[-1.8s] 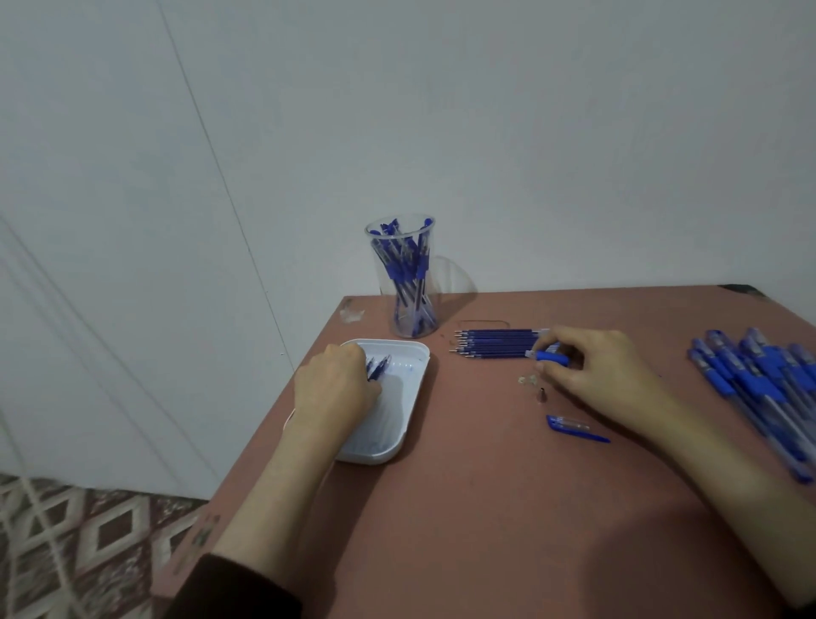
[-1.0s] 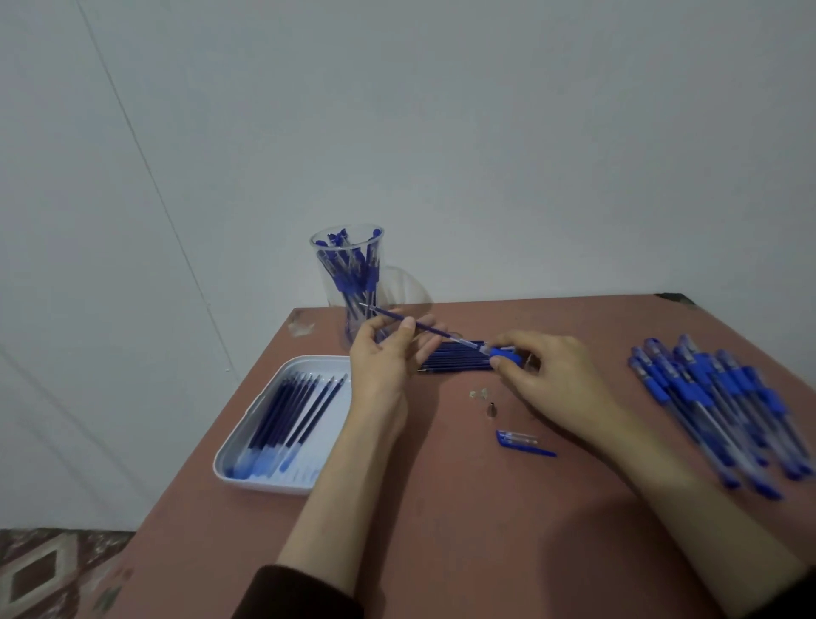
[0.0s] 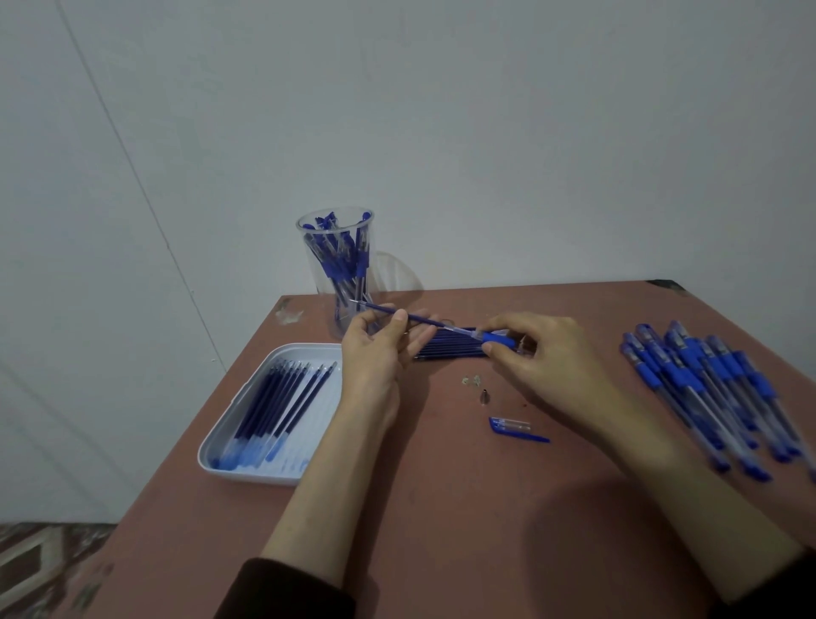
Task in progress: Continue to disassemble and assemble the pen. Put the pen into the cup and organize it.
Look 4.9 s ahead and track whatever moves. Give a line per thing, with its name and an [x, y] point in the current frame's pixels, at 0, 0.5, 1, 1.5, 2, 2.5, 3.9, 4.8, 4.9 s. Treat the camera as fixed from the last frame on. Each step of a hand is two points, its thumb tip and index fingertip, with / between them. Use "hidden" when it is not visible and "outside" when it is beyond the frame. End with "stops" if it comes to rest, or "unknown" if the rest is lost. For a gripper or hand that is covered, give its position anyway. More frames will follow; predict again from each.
clear pen with blue grip: [507, 342] [508, 345] [508, 317] [507, 318] [504, 341] [504, 348] [480, 333] stops
blue ink refill: [418, 319] [420, 320] [488, 294] [488, 298] hidden hidden hidden hidden hidden
small metal pen tip: [485, 397] [485, 397] [485, 397] [472, 362] [458, 326] [469, 342] [454, 315] stops
left hand: [405, 309]/[399, 306] [407, 312]/[401, 309] [476, 355]/[485, 334] [479, 361]/[484, 356] [455, 328]/[459, 319] [466, 340]/[466, 337] [464, 312]/[474, 321] [445, 313]/[458, 316] [446, 312]/[460, 312]
right hand: [489, 344]/[477, 332] [486, 347]/[477, 332] [500, 311]/[490, 305] [497, 313]/[491, 310] [483, 340]/[473, 335] [481, 351]/[477, 344] [468, 335]/[468, 330] [470, 341]/[469, 345] [471, 340]/[469, 343]

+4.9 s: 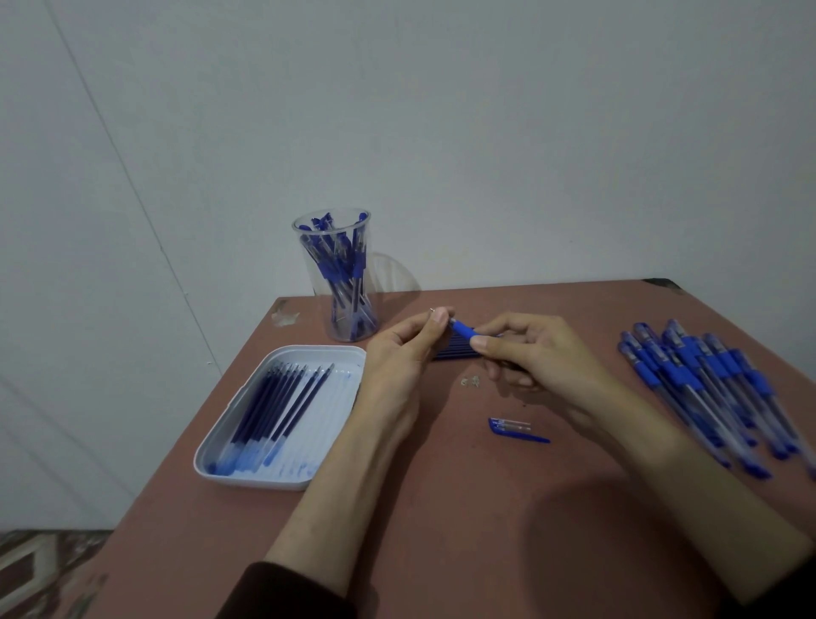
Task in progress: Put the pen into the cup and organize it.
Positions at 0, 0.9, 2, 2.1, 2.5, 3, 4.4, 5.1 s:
clear pen with blue grip: [474, 336] [517, 334] [432, 306] [362, 250] [331, 183] [354, 254] hidden hidden
clear and blue pen cap: [516, 430] [429, 349] [388, 283] [313, 215] [317, 138] hidden hidden hidden
small metal pen tip: [447, 318] [466, 339] hidden hidden hidden hidden hidden hidden
clear pen with blue grip: hidden hidden hidden hidden hidden hidden [587, 344] [543, 370]
clear and blue pen cap: hidden hidden hidden hidden hidden hidden [551, 327] [483, 361]
left hand: [444, 313]/[458, 313] [446, 355]/[443, 343] [404, 281]/[391, 264] [328, 213]/[315, 194] [325, 141]/[318, 118] [361, 192]/[337, 230] [481, 333]/[496, 323] [466, 354]/[479, 344]
right hand: [470, 341]/[468, 344] [506, 339]/[493, 328] [455, 350]/[451, 302] [456, 350]/[458, 300] [454, 360]/[450, 337] [451, 359]/[447, 342] [553, 327]/[550, 326] [469, 361]/[459, 348]

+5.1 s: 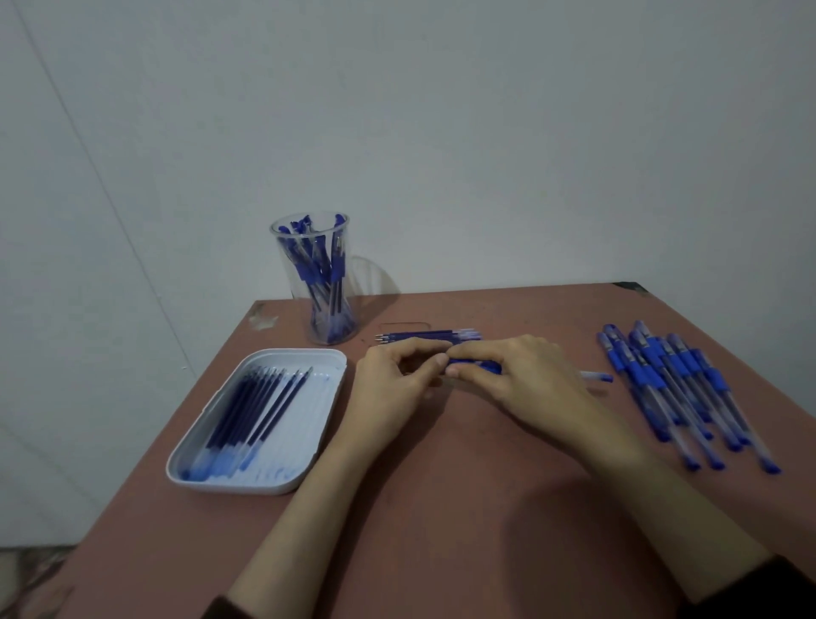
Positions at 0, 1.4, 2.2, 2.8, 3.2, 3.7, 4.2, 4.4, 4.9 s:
clear pen with blue grip: [516, 370] [454, 349] [465, 353] [495, 337] [491, 353] [504, 350] [536, 338] [529, 339] [519, 344]
clear and blue pen cap: [459, 362] [495, 433] stops
small metal pen tip: hidden [424, 320] [414, 323] [462, 401] stops
blue ink refill: hidden hidden [431, 339] [467, 318] [439, 348] [455, 357] [411, 322] [430, 314] [432, 329]
left hand: [443, 355]/[455, 345] [444, 325]/[442, 324] [428, 325]/[423, 307] [464, 412]/[472, 384] [453, 355]/[450, 339] [449, 358]/[455, 355] [376, 324]/[387, 320] [403, 309]/[410, 309] [391, 321]/[408, 321]
right hand: [445, 362]/[437, 350] [439, 338]/[433, 350] [440, 353]/[446, 352] [473, 330]/[481, 333] [467, 358]/[463, 350] [490, 355]/[473, 351] [527, 339]/[509, 335] [521, 341]/[506, 333] [507, 342]/[496, 335]

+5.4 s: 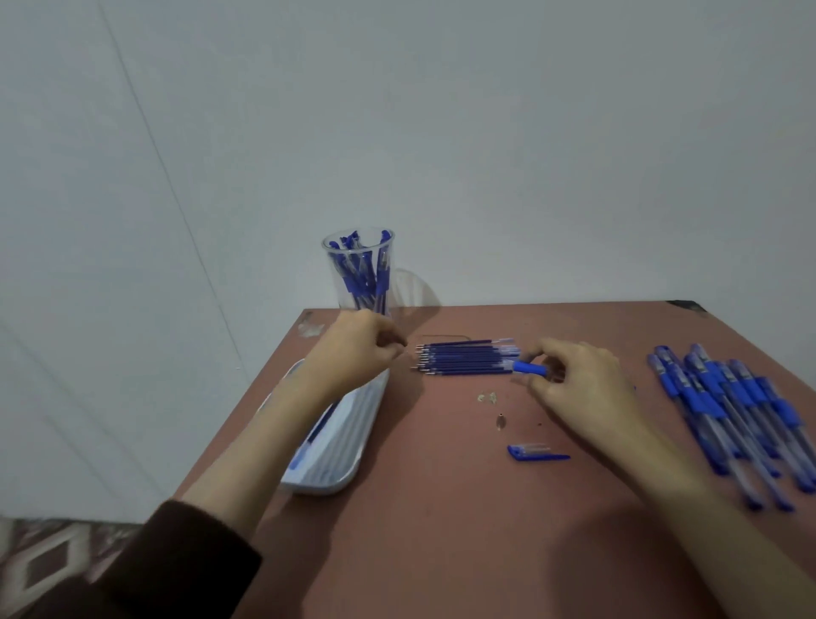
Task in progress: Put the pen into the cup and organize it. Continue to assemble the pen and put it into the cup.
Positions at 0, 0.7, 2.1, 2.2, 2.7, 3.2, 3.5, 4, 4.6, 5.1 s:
clear pen with blue grip: [542, 370] [524, 378] [526, 369] [525, 358] [557, 359] [542, 362] [543, 361] [519, 375] [524, 369] [517, 385]
small metal pen tip: [501, 421] [501, 421] [501, 421] [501, 421] [490, 381] [480, 341] [485, 347] [480, 339] [484, 325] [477, 340]
blue ink refill: [315, 433] [336, 387] [464, 336] [485, 328] [529, 301] hidden hidden hidden hidden hidden
left hand: [396, 343]/[403, 342] [339, 363]/[333, 386] [480, 346]/[479, 335] [495, 354]/[495, 335] [513, 429]/[516, 414] [481, 345]/[482, 335] [486, 354]/[488, 345] [484, 342]/[492, 338] [482, 336]/[470, 305] [484, 332]/[476, 299]
right hand: [527, 372]/[520, 366] [511, 384]/[502, 378] [506, 371]/[499, 360] [510, 359]/[502, 352] [539, 331]/[526, 328] [520, 360]/[505, 350] [519, 362]/[505, 350] [504, 354]/[500, 363] [504, 343]/[500, 346] [491, 354]/[484, 359]

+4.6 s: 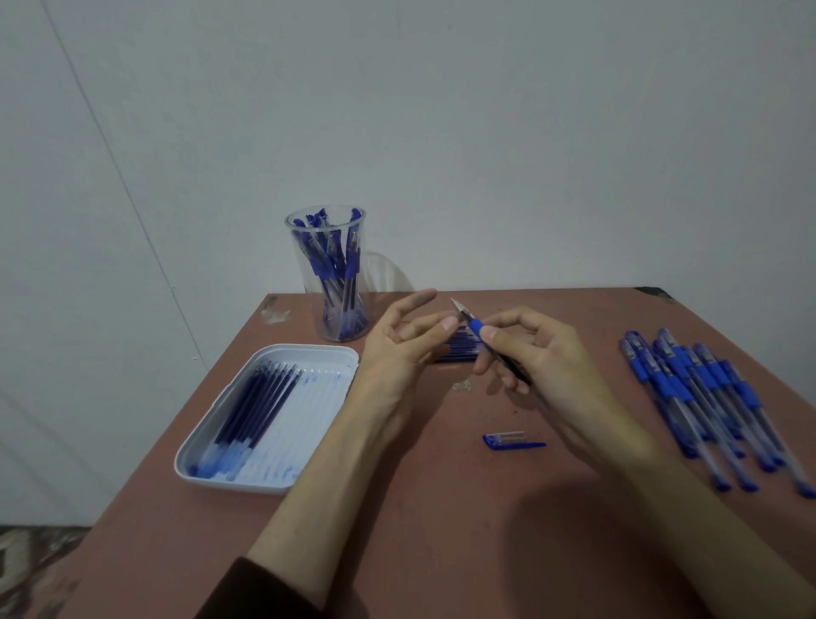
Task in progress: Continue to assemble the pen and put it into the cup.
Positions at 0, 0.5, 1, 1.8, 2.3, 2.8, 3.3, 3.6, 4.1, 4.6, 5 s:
clear pen with blue grip: [501, 355] [493, 372] [503, 388] [535, 338] [513, 354] [509, 362] [472, 343] [278, 122] [338, 216] [344, 258] hidden
clear and blue pen cap: [511, 442] [511, 442] [511, 442] [443, 355] [451, 360] [452, 361] [424, 322] [227, 67] [327, 180] hidden hidden
small metal pen tip: [460, 309] [453, 325] [461, 332] [481, 337] hidden hidden hidden hidden hidden hidden hidden
left hand: [458, 321]/[445, 289] [460, 317]/[452, 283] [464, 323]/[457, 275] [452, 367]/[455, 352] [468, 368]/[467, 353] [469, 371]/[467, 354] [435, 328]/[431, 315] [243, 82]/[233, 59] [332, 191]/[325, 167] [353, 187]/[351, 197] [492, 347]/[501, 328]
right hand: [481, 328]/[476, 332] [467, 340]/[459, 345] [478, 355]/[457, 363] [508, 343]/[491, 334] [493, 362]/[471, 351] [487, 367]/[470, 357] [465, 355]/[454, 316] [457, 365]/[459, 312] [462, 363]/[459, 320] [466, 363]/[461, 325] [564, 335]/[555, 322]

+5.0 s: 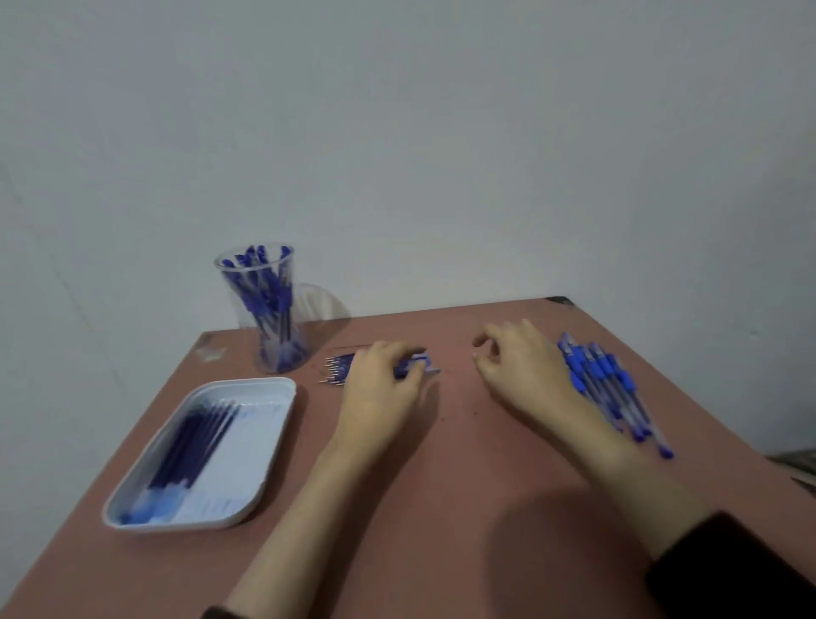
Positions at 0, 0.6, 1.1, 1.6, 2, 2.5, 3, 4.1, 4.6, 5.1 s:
clear pen with blue grip: hidden hidden [452, 351] [447, 376] [451, 380] [466, 356] [439, 381] [411, 362] [440, 348] [438, 358]
clear and blue pen cap: hidden hidden [415, 341] [402, 375] [406, 381] [412, 407] [428, 436] stops
small metal pen tip: hidden hidden hidden hidden hidden [431, 341] [394, 340] [383, 344] [398, 379] [413, 412]
left hand: [416, 363]/[423, 345] [399, 373]/[404, 351] [377, 360]/[388, 344] [390, 373]/[393, 368] [395, 381]/[395, 371] [414, 399]/[413, 393] [394, 352]/[405, 347] [384, 350]/[373, 324] [388, 366]/[385, 343] [409, 424]/[416, 388]
right hand: [478, 346]/[472, 335] [547, 347]/[572, 356] [423, 345]/[421, 343] [399, 375]/[392, 370] [398, 383]/[385, 370] [443, 359]/[444, 350] [411, 349]/[397, 370] [396, 358]/[391, 359] [421, 346]/[423, 348] [417, 356]/[418, 360]

